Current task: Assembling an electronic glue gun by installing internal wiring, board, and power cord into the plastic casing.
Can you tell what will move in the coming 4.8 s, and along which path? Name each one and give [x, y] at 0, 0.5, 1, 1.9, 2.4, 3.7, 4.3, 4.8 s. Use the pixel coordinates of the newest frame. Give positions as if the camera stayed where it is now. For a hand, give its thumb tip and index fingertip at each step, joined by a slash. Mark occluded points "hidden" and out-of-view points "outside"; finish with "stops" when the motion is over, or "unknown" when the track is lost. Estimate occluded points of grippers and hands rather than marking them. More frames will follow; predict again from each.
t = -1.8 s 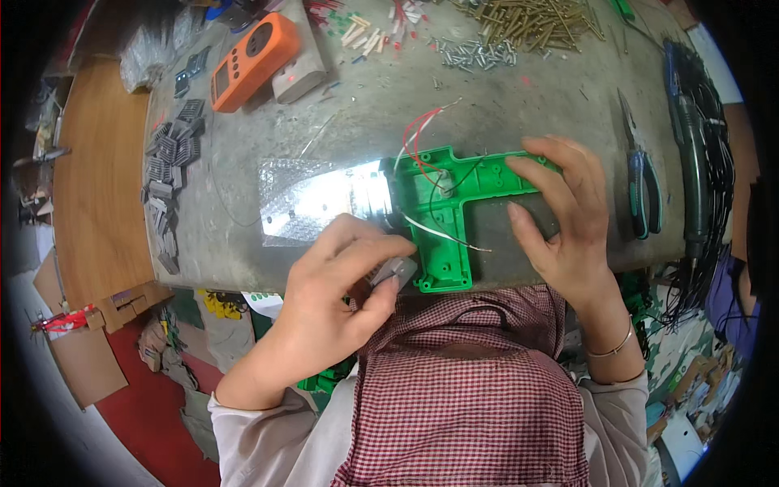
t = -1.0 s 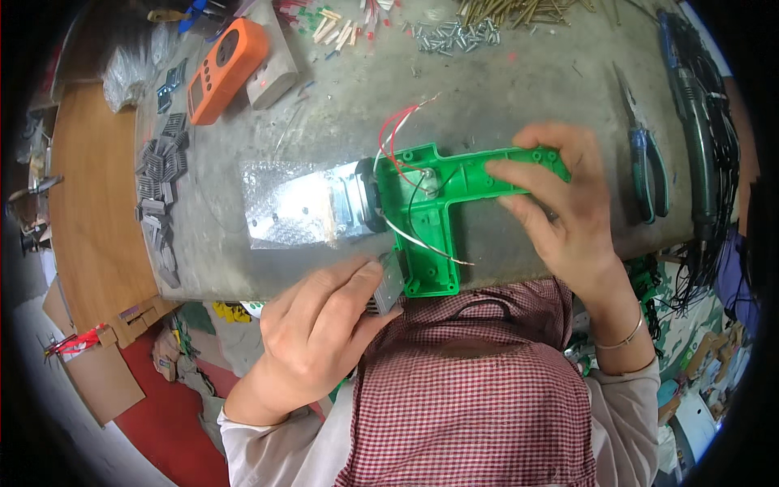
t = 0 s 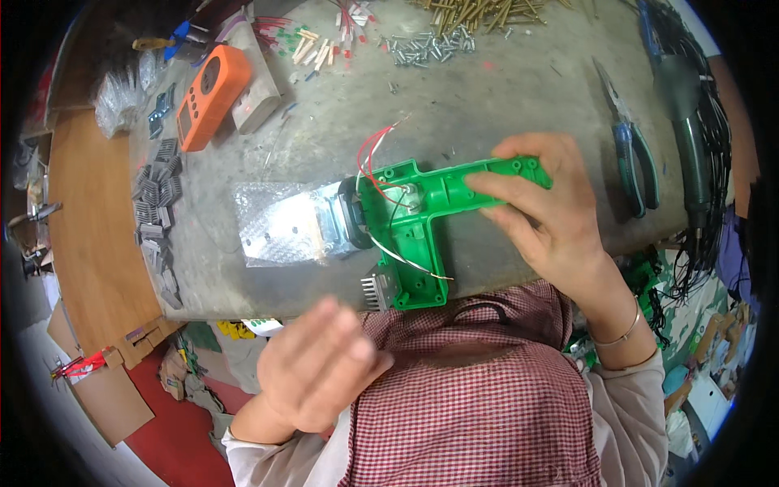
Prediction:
green plastic casing with metal heating plate: [404, 209] [368, 220] [348, 203] [317, 237] stops
black power cord: hidden hidden [714, 92] hidden [637, 76] [626, 79] [633, 86] [640, 91]
cream insulating sleeve: hidden hidden hidden hidden hidden hidden [326, 192] [338, 210]
left hand: [372, 323]/[373, 295] [278, 289]/[270, 248] [316, 246]/[293, 177] [465, 347]/[463, 319] [441, 335]/[426, 330] [317, 44]/[312, 49] [351, 209]/[330, 189] [362, 226]/[345, 211]
right hand: [492, 209]/[481, 184] [695, 108]/[697, 80] [723, 99]/[725, 99] unknown

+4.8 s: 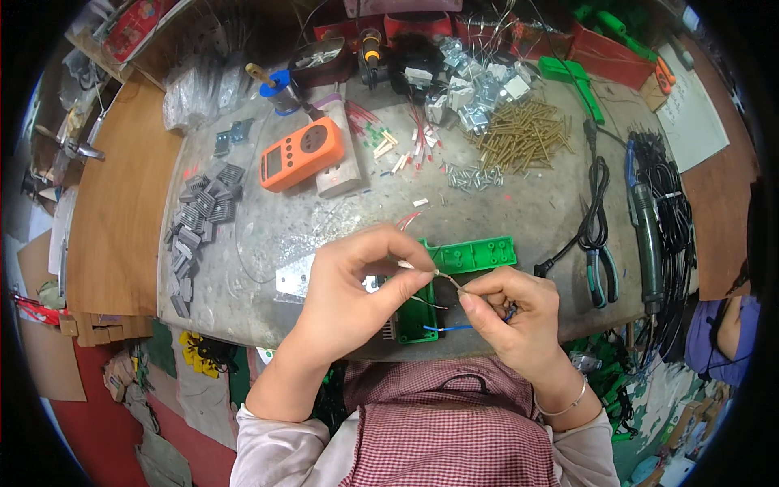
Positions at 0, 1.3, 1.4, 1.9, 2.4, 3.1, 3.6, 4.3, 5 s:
black power cord: [593, 219] [577, 214] [575, 216] [567, 217] [556, 218] [556, 221] [557, 216] [561, 216] [579, 213]
cream insulating sleeve: [416, 267] hidden hidden hidden hidden hidden hidden hidden [473, 317]
left hand: [429, 279]/[421, 268] [368, 337]/[370, 315] [417, 308]/[422, 292] [429, 292]/[429, 280] [433, 295]/[436, 287] [435, 306]/[435, 297] [430, 309]/[435, 295] [428, 313]/[437, 300] [442, 269]/[442, 251]
right hand: [464, 298]/[468, 292] [478, 310]/[486, 304] [472, 300]/[476, 295] [452, 289]/[453, 280] [451, 281]/[456, 284] [456, 310]/[461, 296] [462, 306]/[462, 291] [465, 343]/[460, 323] [536, 304]/[538, 297]

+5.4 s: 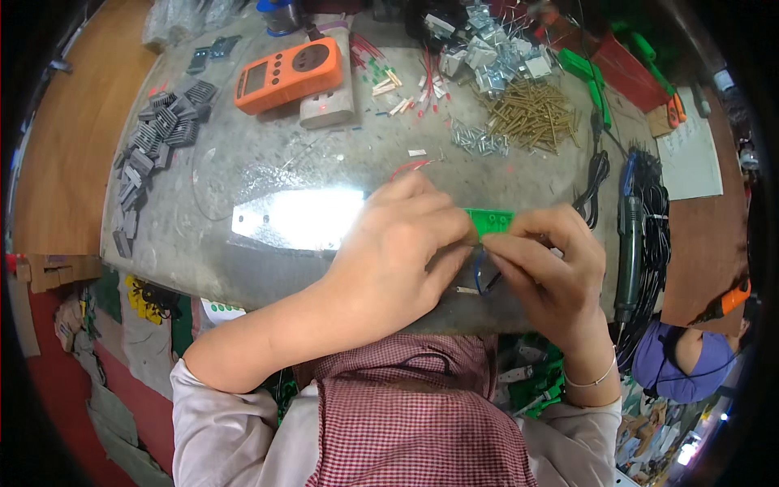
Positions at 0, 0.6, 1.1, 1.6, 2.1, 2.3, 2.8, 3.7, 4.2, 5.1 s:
black and orange soldering iron: hidden hidden hidden outside outside outside outside [608, 84] [575, 76] [583, 84]
thin solder wire: [197, 199] [197, 199] [197, 199] [197, 199] hidden hidden hidden [207, 180] [209, 172] [228, 160]
left hand: [451, 252]/[460, 239] [450, 254]/[468, 246] [453, 259]/[469, 250] [453, 262]/[466, 252] [458, 266]/[471, 252] [466, 266]/[477, 246] [300, 153]/[295, 145] [384, 169]/[401, 154] [380, 168]/[405, 146] [380, 171]/[395, 154]
right hand: [500, 254]/[496, 240] [483, 256]/[490, 258] [487, 279]/[487, 281] [487, 268]/[491, 268] [484, 271]/[492, 261] [490, 259]/[497, 266] [507, 60]/[501, 37] [646, 53]/[622, 49] [609, 53]/[593, 49] [616, 64]/[603, 53]

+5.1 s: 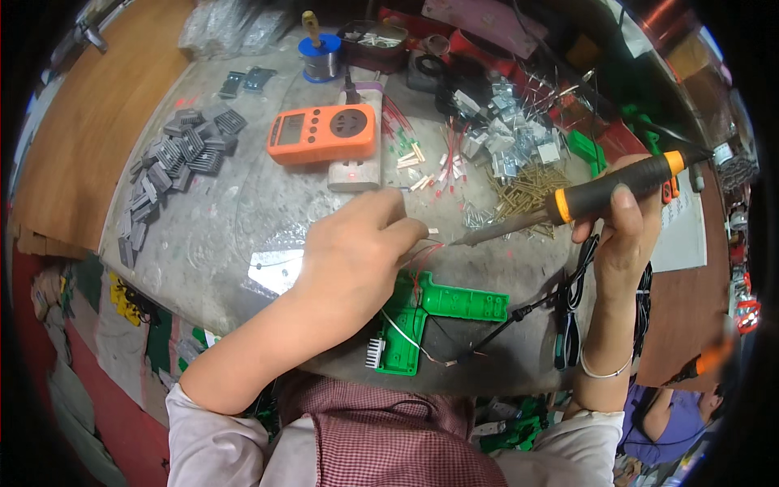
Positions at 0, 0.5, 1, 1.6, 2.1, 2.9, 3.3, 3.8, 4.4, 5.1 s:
black and orange soldering iron: [588, 198] [648, 312] [622, 315] [619, 312] [647, 315] [581, 319] [585, 320] [627, 240] [457, 82] [457, 82]
thin solder wire: [262, 213] [277, 253] [279, 262] [280, 245] [248, 270] [253, 261] hidden hidden hidden hidden
cream insulating sleeve: [450, 363] [450, 363] [450, 363] [450, 363] [450, 363] [450, 363] [450, 363] [450, 363] [448, 347] [445, 329]
left hand: [398, 246]/[415, 234] [420, 333]/[439, 326] [444, 333]/[458, 327] [448, 336]/[464, 329] [377, 332]/[403, 321] [399, 341]/[420, 328] [333, 285]/[355, 273] [397, 346]/[418, 325] [416, 330]/[427, 318] [405, 333]/[419, 321]
right hand: [620, 181]/[611, 162] [693, 305]/[674, 254] [668, 298]/[653, 264] [658, 305]/[646, 270] [685, 307]/[667, 269] [618, 310]/[603, 280] [621, 315]/[604, 283] [654, 236]/[640, 214] [512, 130]/[499, 90] [454, 335]/[466, 331]

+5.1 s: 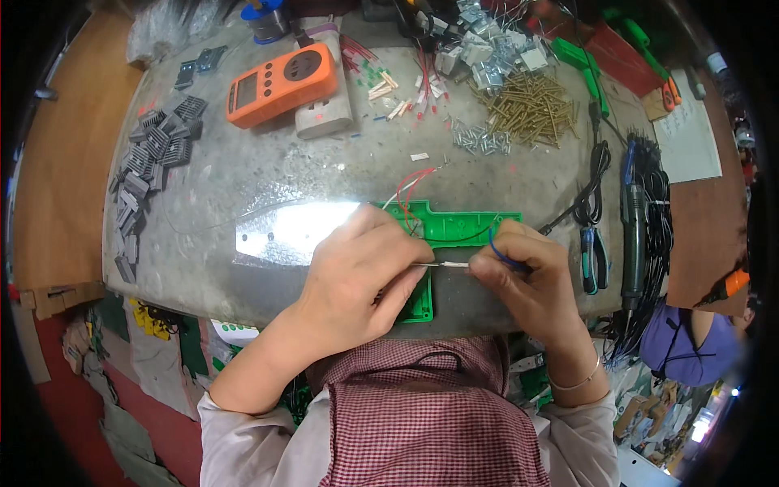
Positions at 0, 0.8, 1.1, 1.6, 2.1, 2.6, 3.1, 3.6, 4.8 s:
cream insulating sleeve: [454, 264] [440, 293] [440, 293] [440, 293] [440, 293] [440, 293] [440, 293] [440, 293] hidden
short white insulating sleeve: [419, 156] [442, 168] [452, 173] [456, 172] [439, 193] [427, 188] [415, 183] stops
left hand: [412, 277]/[424, 260] [424, 219]/[418, 198] [414, 202]/[409, 196] [418, 206]/[413, 206] [413, 213]/[411, 199] [423, 225]/[421, 178] [421, 212]/[414, 202] [422, 249]/[430, 222] [450, 249]/[453, 242]
right hand: [468, 270]/[481, 264] [425, 161]/[425, 151] [456, 177]/[455, 176] [466, 172]/[458, 164] [451, 203]/[450, 192] [458, 133]/[444, 120] [429, 88]/[431, 79] [501, 304]/[508, 287] [522, 237]/[525, 216]

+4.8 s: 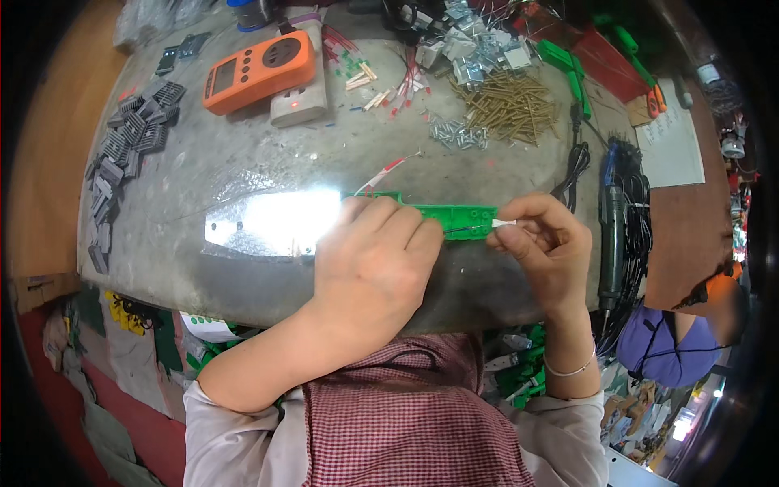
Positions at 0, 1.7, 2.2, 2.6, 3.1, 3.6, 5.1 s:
green plastic casing with metal heating plate: [432, 217] [432, 217] [432, 217] [432, 217] [432, 217] [432, 217] [362, 234]
black power cord: [567, 189] [570, 192] [594, 194] [575, 197] stops
cream insulating sleeve: hidden [391, 250] [389, 233] [380, 238] [372, 232] [390, 226] [390, 226]
white insulating sleeve: [503, 223] [435, 182] stops
thin bent metal piece: hidden hidden hidden hidden hidden [564, 128] [460, 264]
left hand: [423, 242]/[426, 235] [375, 254]/[367, 244] [367, 238]/[367, 230] [359, 245]/[349, 211] [344, 236]/[350, 206] [354, 250]/[387, 231] [311, 267]/[322, 190]
right hand: [496, 232]/[500, 211] [507, 258]/[505, 227] [506, 212]/[510, 199] [522, 57]/[528, 62] [503, 47]/[512, 52] [571, 144]/[559, 143] [499, 315]/[480, 273]

